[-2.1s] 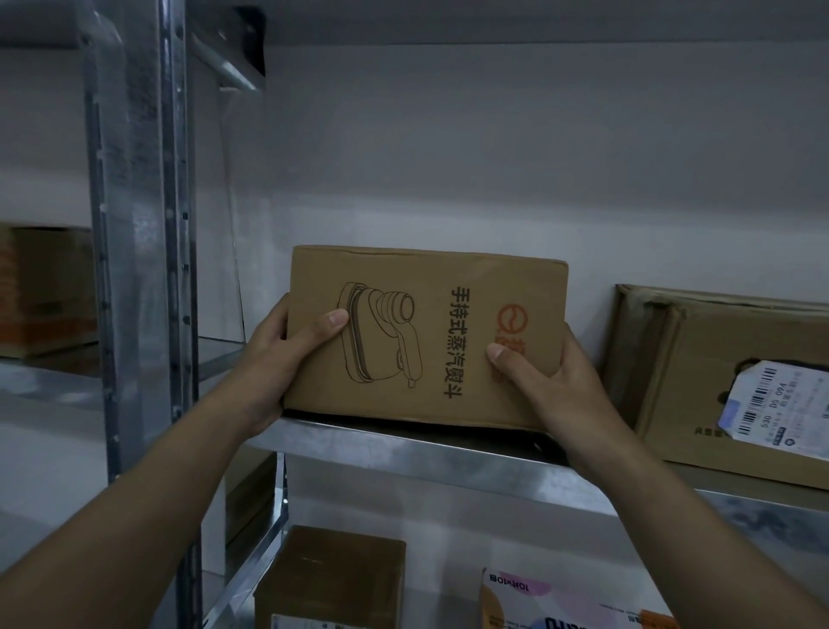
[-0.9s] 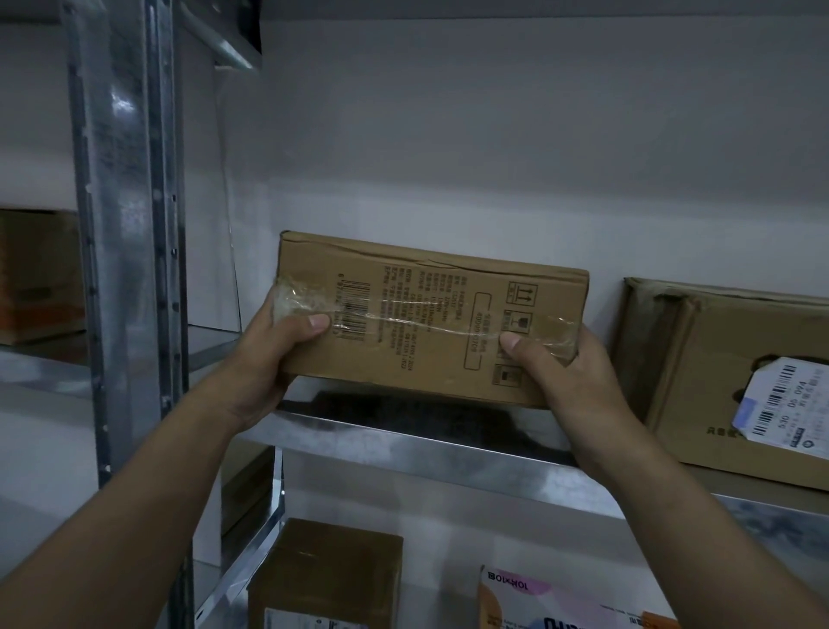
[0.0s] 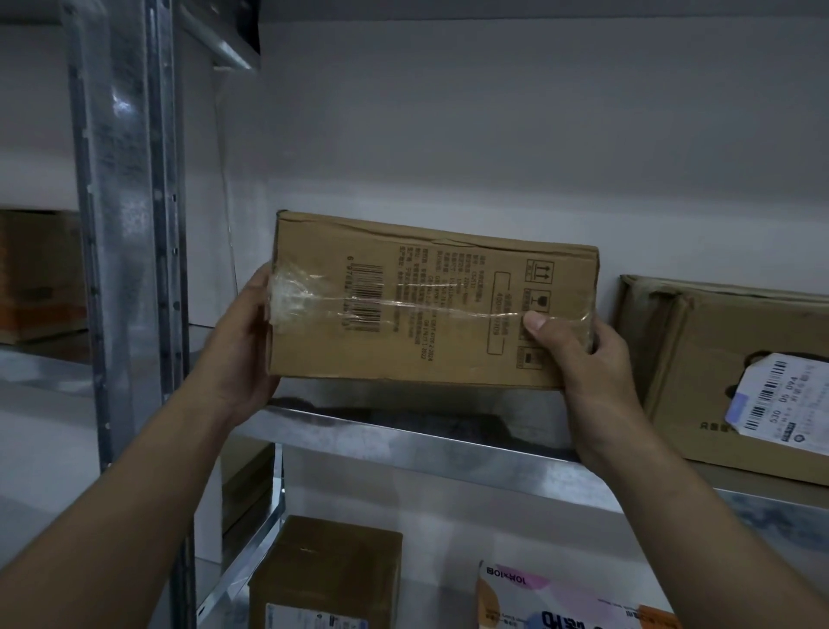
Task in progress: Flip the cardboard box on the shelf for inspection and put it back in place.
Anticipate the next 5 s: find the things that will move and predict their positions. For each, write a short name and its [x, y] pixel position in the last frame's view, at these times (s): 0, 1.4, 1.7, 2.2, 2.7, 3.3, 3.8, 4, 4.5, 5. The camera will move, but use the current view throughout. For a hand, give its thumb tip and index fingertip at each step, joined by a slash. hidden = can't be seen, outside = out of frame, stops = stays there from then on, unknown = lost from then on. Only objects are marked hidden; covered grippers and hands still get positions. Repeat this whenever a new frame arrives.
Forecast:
cardboard box with steam iron drawing: [434, 305] [439, 333] [441, 344] [436, 349] [435, 222] [430, 319] [416, 361] [395, 349] [404, 303] [389, 315]
left hand: [282, 280]/[319, 281] [374, 332]/[365, 251] [377, 346]/[366, 257] [251, 228]/[342, 227] [324, 302]/[342, 219] [329, 347]/[346, 270] [222, 267]/[315, 268] [232, 266]/[297, 277] [276, 303]/[278, 299] [321, 315]/[278, 272]
right hand: [543, 320]/[534, 298] [502, 352]/[498, 285] [509, 369]/[503, 290] [607, 276]/[510, 265] [522, 350]/[545, 209] [530, 345]/[549, 246] [498, 422]/[528, 277] [487, 413]/[492, 292] [547, 293]/[566, 247] [504, 307]/[504, 267]

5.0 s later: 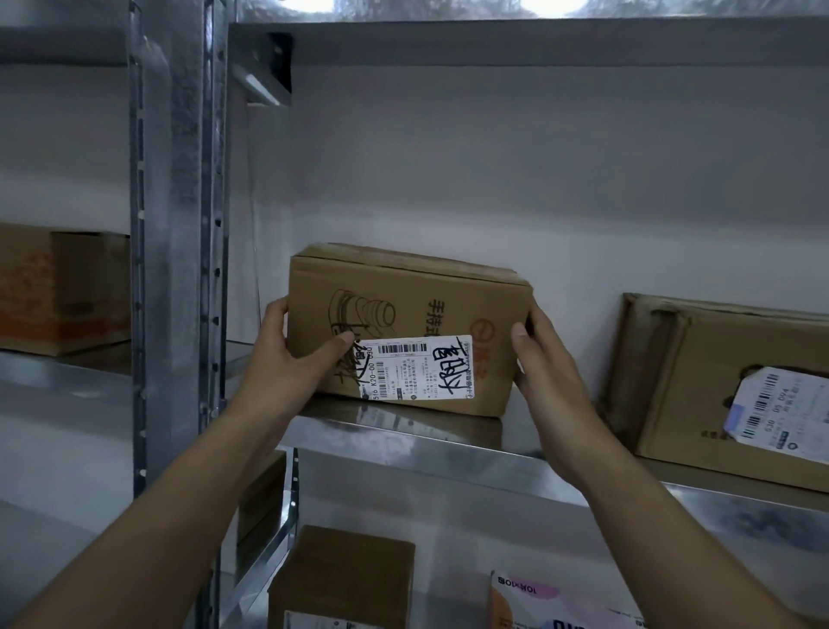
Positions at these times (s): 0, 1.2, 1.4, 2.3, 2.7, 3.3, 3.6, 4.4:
cardboard box with steam iron drawing: [407, 331] [375, 328] stops
cardboard box with 7786 label: [733, 392] [733, 392] [733, 392] [819, 403] [819, 406] outside outside [824, 381]
left hand: [348, 330]/[308, 291] [505, 331]/[488, 253] [611, 354]/[599, 272] [712, 361]/[710, 347] [729, 365]/[715, 347] [737, 358]/[765, 353] [756, 370]/[694, 357] [752, 396]/[703, 354]
right hand: [516, 324]/[515, 287] [602, 314]/[623, 254] [780, 317]/[794, 248] outside outside outside outside outside

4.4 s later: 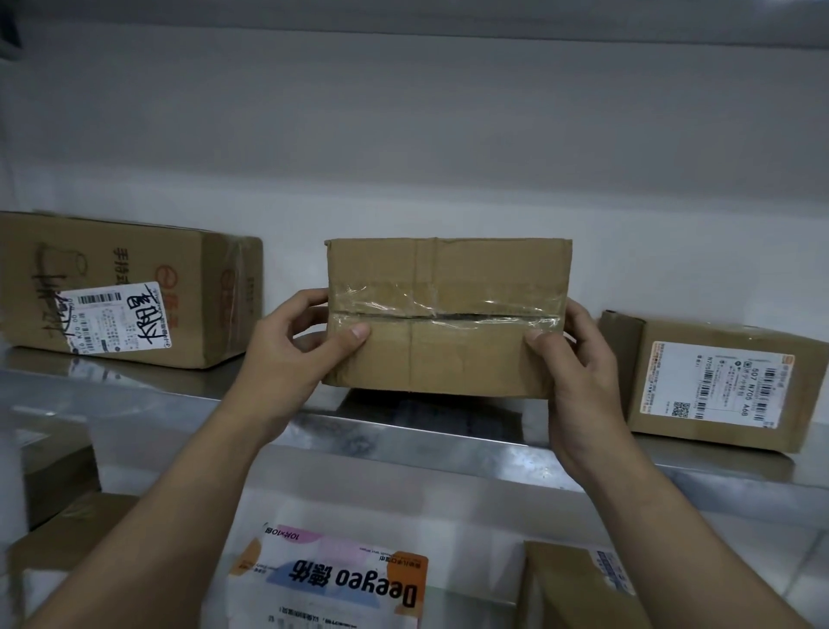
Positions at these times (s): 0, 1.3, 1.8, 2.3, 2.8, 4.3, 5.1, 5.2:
cardboard box with 7786 label: [447, 318] [437, 311] [427, 284] [434, 300] [432, 299] [461, 353] [425, 265] [413, 252]
left hand: [360, 329]/[351, 297] [344, 335]/[330, 273] [287, 285]/[322, 285] [333, 326]/[327, 303] [327, 319]/[329, 302] [352, 338]/[366, 303] [286, 285]/[321, 332] [291, 290]/[340, 322]
right hand: [531, 332]/[533, 292] [529, 323]/[542, 300] [522, 348]/[531, 282] [547, 308]/[535, 309] [548, 312]/[536, 311] [528, 366]/[497, 345] [528, 309]/[503, 245] [507, 322]/[506, 234]

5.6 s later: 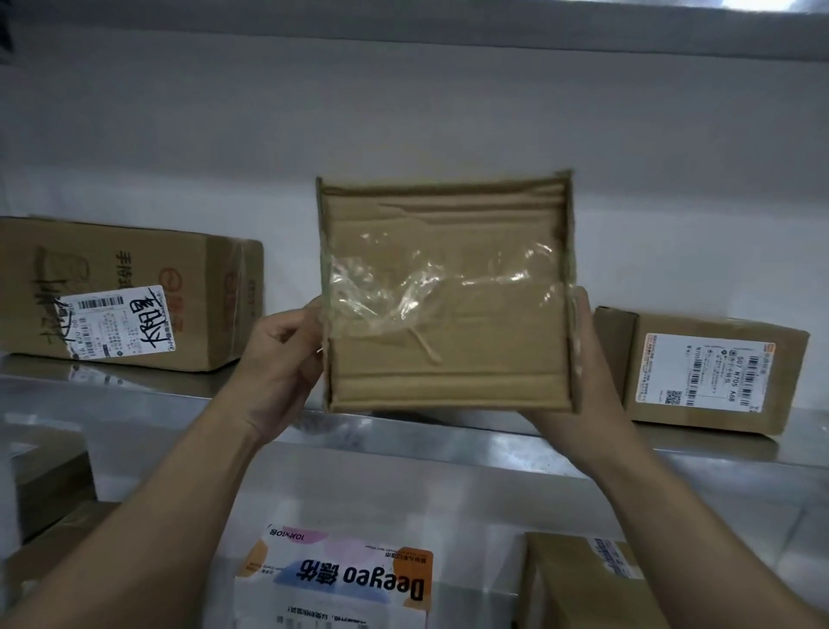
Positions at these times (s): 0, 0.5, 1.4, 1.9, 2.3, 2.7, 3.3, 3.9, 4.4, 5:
cardboard box with 7786 label: [448, 294] [456, 300] [478, 273] [442, 311] [450, 324] [448, 323] [442, 303] [437, 327] [419, 295] [459, 330]
left hand: [348, 309]/[361, 337] [352, 332]/[356, 320] [368, 332]/[348, 274] [360, 314]/[369, 295] [365, 337]/[378, 303] [371, 340]/[380, 310] [318, 277]/[350, 270] [365, 326]/[360, 295] [310, 275]/[354, 290] [368, 332]/[349, 317]
right hand: [486, 373]/[518, 308] [466, 424]/[559, 275] [530, 322]/[600, 258] [540, 321]/[549, 296] [525, 351]/[541, 287] [510, 346]/[533, 292] [533, 329]/[529, 281] [509, 334]/[508, 308] [486, 403]/[527, 282] [520, 339]/[524, 314]

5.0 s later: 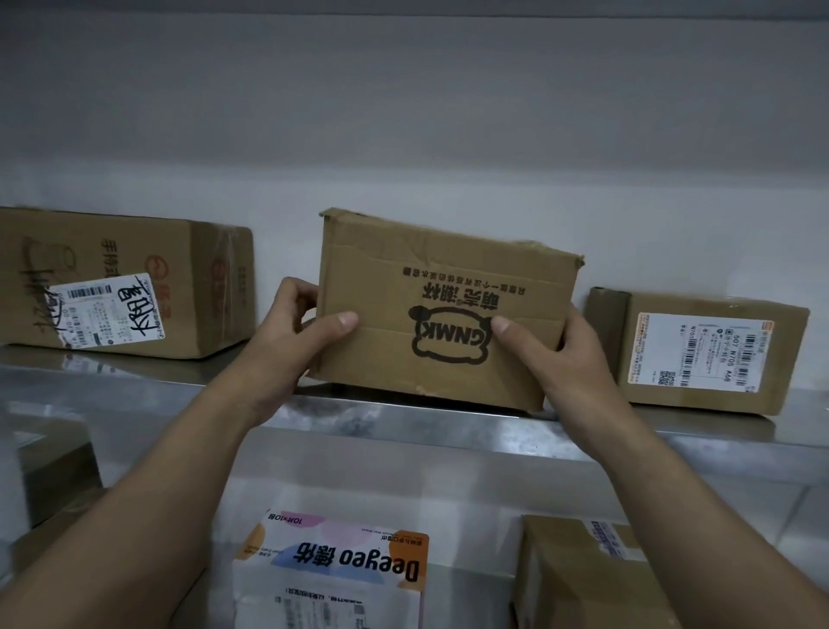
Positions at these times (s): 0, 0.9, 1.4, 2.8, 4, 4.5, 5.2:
cardboard box with 7786 label: [444, 311] [433, 265] [434, 316] [416, 334] [391, 193] [439, 221] [434, 290]
left hand: [349, 315]/[334, 300] [323, 278]/[342, 273] [364, 312]/[350, 277] [391, 356]/[336, 239] [293, 226]/[328, 253] [255, 186]/[360, 239] [387, 323]/[347, 265]
right hand: [505, 319]/[512, 294] [483, 347]/[536, 254] [492, 333]/[509, 292] [521, 298]/[486, 296] [461, 365]/[487, 234] [593, 205]/[488, 220] [452, 351]/[521, 191]

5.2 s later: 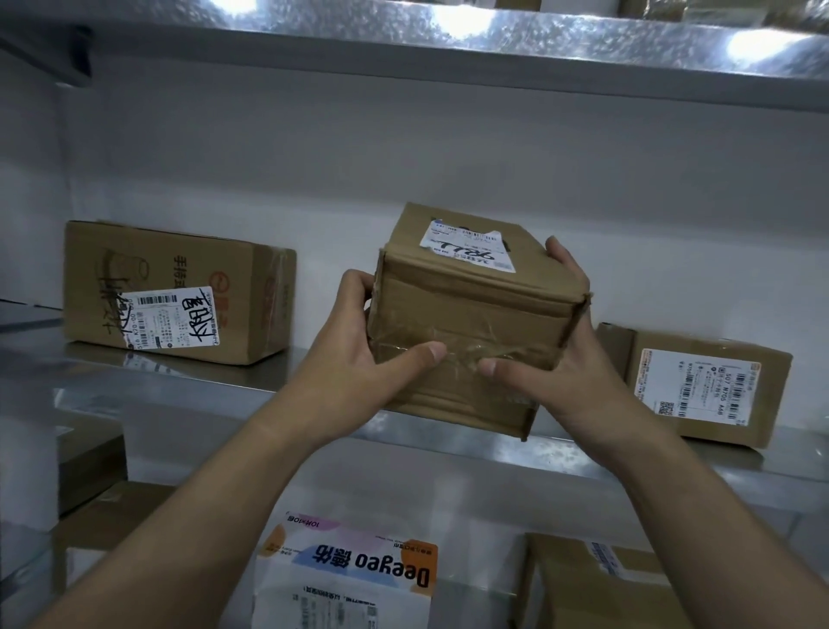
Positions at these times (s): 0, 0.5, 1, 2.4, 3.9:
cardboard box with 7786 label: [475, 320] [458, 337] [439, 288] [434, 338] [539, 350]
small cardboard box with orange-edged label: [700, 386] [700, 386] [700, 386] [700, 386] [763, 374]
left hand: [435, 345]/[401, 295] [298, 244]/[332, 263] [348, 310]/[330, 275] [346, 279]/[361, 267] [665, 336]/[655, 336]
right hand: [489, 372]/[551, 244] [517, 396]/[517, 299] [544, 310]/[560, 262] [521, 316]/[515, 301] [791, 353]/[759, 359]

